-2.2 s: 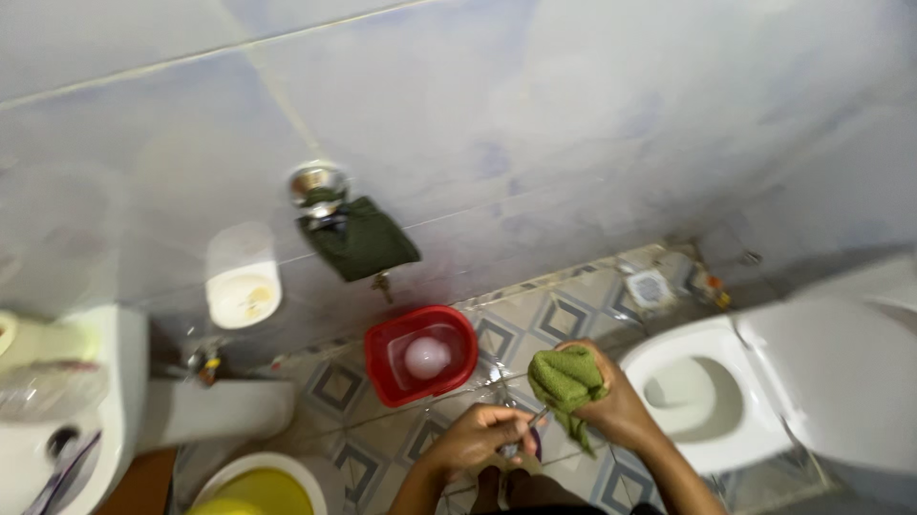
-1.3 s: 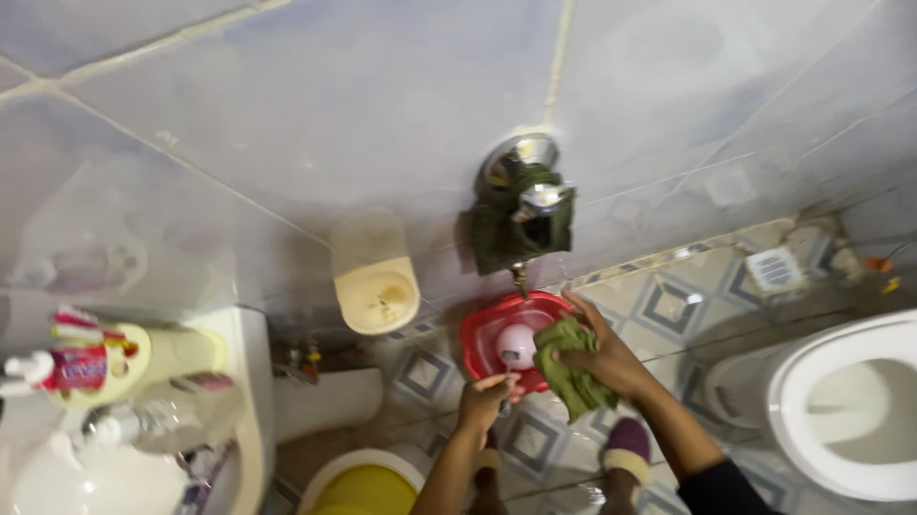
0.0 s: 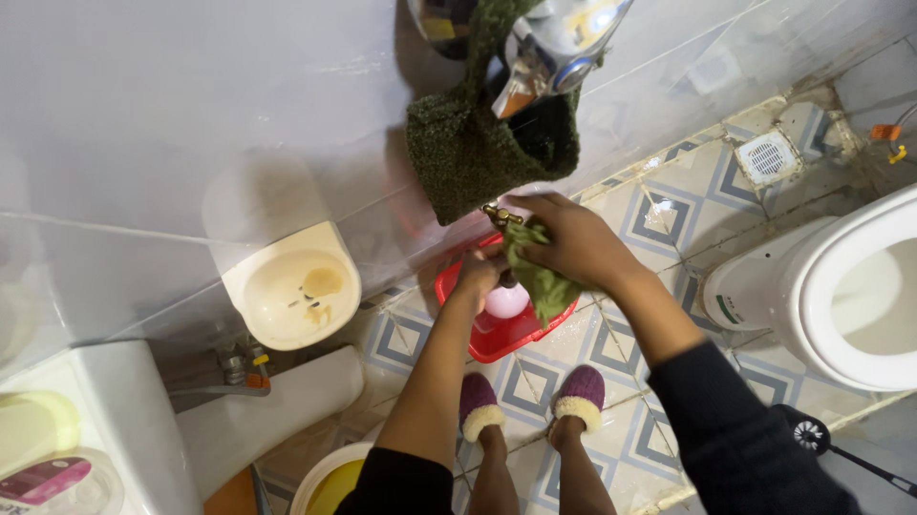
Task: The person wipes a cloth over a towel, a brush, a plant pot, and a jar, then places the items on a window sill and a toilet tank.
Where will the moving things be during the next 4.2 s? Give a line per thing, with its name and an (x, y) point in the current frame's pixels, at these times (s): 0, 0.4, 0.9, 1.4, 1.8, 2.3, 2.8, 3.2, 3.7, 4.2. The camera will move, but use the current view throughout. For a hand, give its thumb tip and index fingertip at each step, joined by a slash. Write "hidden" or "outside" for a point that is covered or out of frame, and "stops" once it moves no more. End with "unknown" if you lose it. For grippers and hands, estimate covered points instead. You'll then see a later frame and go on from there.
light green cloth: (537, 272) (578, 298) (522, 284) (522, 287) (524, 299) (527, 299) (599, 307) (685, 337) (633, 309) (729, 318)
small metal roller tool: hidden (505, 285) hidden hidden hidden hidden (573, 297) (585, 300) (633, 263) (645, 307)
brass tap handle: (497, 215) (502, 216) (502, 216) (502, 216) (490, 196) (499, 203) (566, 194) stops
left hand: (513, 257)/(518, 254) (504, 253)/(517, 263) (499, 257)/(509, 256) (522, 276)/(513, 260) (526, 280)/(517, 260) (527, 284)/(518, 263) (565, 299)/(578, 298) (586, 294)/(596, 299) (621, 270)/(634, 280) (644, 316)/(649, 324)
right hand: (525, 251)/(518, 195) (585, 268)/(588, 269) (535, 270)/(537, 247) (538, 222)/(535, 198) (488, 204)/(497, 205) (501, 191)/(497, 204) (575, 302)/(594, 280) (690, 309)/(699, 299) (671, 280)/(666, 271) (721, 308)/(740, 276)

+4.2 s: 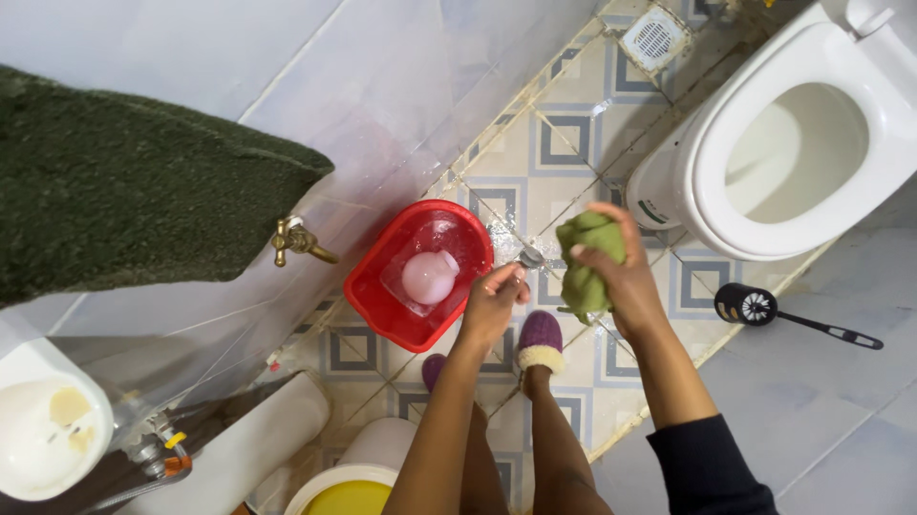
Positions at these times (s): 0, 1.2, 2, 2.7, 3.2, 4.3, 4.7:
light green cloth: (587, 260) (577, 318) (838, 421) outside outside (897, 474) outside
small metal roller tool: (526, 263) (552, 290) (636, 387) (729, 359) (724, 434) (686, 205) outside
left hand: (525, 274)/(535, 279) (544, 300)/(556, 302) (630, 333)/(653, 333) (747, 344)/(763, 333) (749, 447)/(743, 449) (684, 191)/(708, 209) outside
right hand: (576, 254)/(590, 210) (569, 272)/(561, 274) (752, 456)/(849, 354) outside outside (881, 442)/outside outside

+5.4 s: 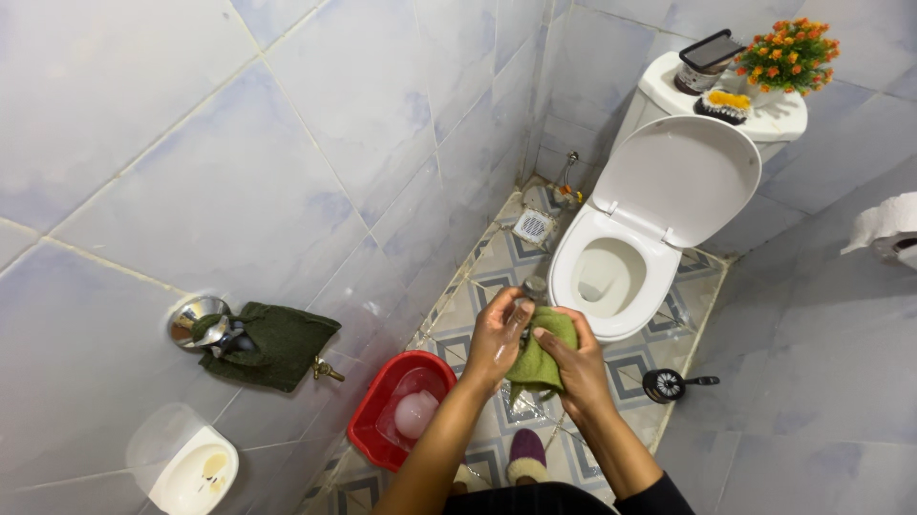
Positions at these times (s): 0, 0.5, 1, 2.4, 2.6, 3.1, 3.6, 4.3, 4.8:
light green cloth: (542, 352) (569, 324) (559, 336) (566, 335) (575, 321) (582, 336) (562, 360) (549, 363) (540, 370)
small metal roller tool: (529, 298) (521, 346) (524, 340) (526, 318) (528, 319) (516, 312) (517, 358) (509, 372) (498, 337)
left hand: (529, 304)/(536, 299) (527, 341)/(539, 347) (526, 344)/(522, 353) (500, 324)/(517, 311) (497, 327)/(515, 312) (514, 322)/(520, 312) (524, 363)/(532, 349) (517, 372)/(522, 356) (508, 363)/(513, 351)
right hand: (540, 330)/(548, 311) (557, 347)/(563, 316) (545, 343)/(550, 310) (557, 333)/(554, 310) (560, 315)/(558, 296) (573, 326)/(571, 306) (553, 328)/(553, 316) (536, 340)/(543, 325) (519, 369)/(535, 336)

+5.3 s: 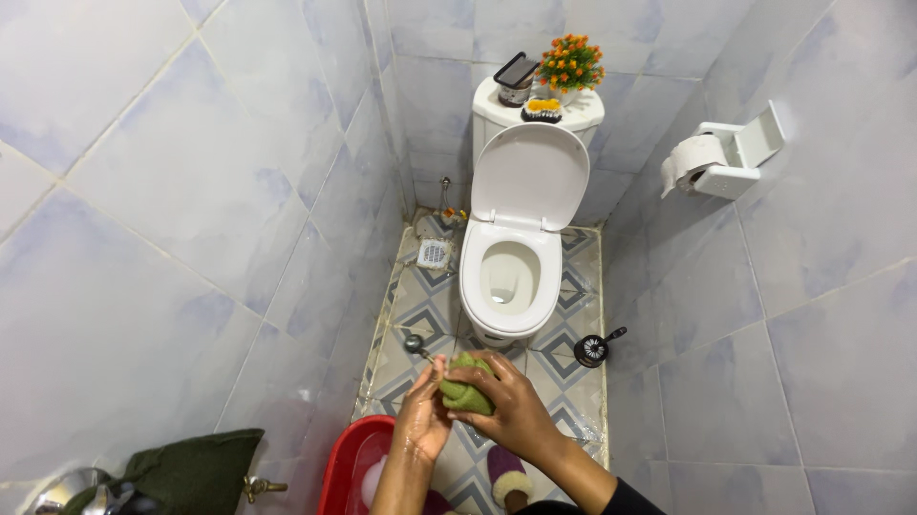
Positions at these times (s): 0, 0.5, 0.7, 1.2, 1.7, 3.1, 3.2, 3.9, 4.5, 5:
light green cloth: (467, 386) (523, 390) (529, 400) (605, 364) (625, 329) (551, 43) (564, 5) outside outside outside
small metal roller tool: (426, 355) (466, 365) (480, 357) (544, 344) (611, 306) outside outside outside outside outside
left hand: (433, 365)/(445, 360) (469, 365)/(477, 361) (484, 363)/(493, 358) (549, 341)/(561, 341) (619, 303)/(622, 309) (560, 28)/(568, 18) outside outside outside outside
right hand: (454, 418)/(453, 372) (517, 372)/(522, 349) (512, 393)/(522, 365) (601, 344)/(608, 328) (661, 290)/(624, 289) outside outside outside outside outside

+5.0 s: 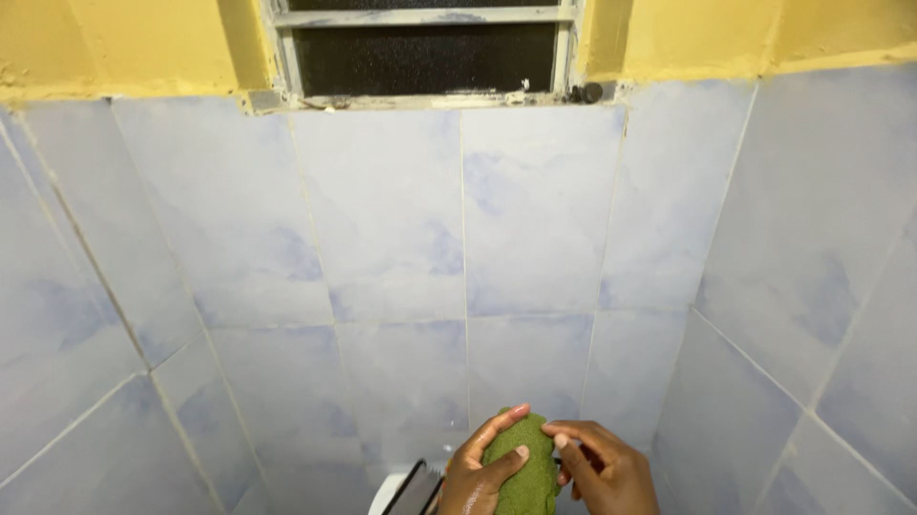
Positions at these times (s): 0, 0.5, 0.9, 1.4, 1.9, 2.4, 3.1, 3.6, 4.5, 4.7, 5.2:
light green cloth: (520, 465) outside outside hidden hidden hidden hidden hidden hidden hidden hidden
left hand: (524, 451)/(523, 410) outside outside unknown
right hand: (556, 431)/(546, 423) outside outside unknown

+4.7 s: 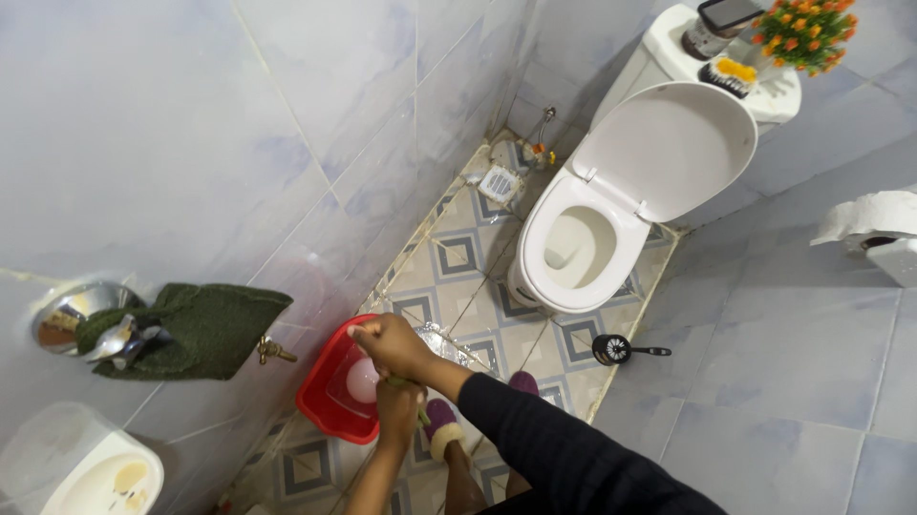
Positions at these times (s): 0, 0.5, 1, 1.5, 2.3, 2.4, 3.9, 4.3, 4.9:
light green cloth: (401, 383) (477, 379) (507, 347) (620, 284) (755, 159) (752, 166) (787, 118) (854, 104) (897, 158)
black-framed metal foot file: (731, 13) (731, 13) (731, 13) (731, 13) (731, 13) (731, 13) (720, 21) (756, 135) (790, 187)
left hand: (419, 384)/(420, 391) (490, 408)/(499, 377) (518, 363)/(502, 319) (618, 278)/(591, 260) (718, 122)/(713, 109) (708, 75)/(711, 61) (681, 18)/(680, 25) (731, 129)/(735, 132) (765, 181)/(769, 178)
right hand: (348, 328)/(374, 353) (468, 322)/(463, 336) (534, 351)/(529, 341) (642, 283)/(642, 282) (763, 150)/(777, 143) (765, 153)/(770, 155) (796, 101)/(782, 104) (819, 115)/(890, 76) (859, 173)/(900, 139)

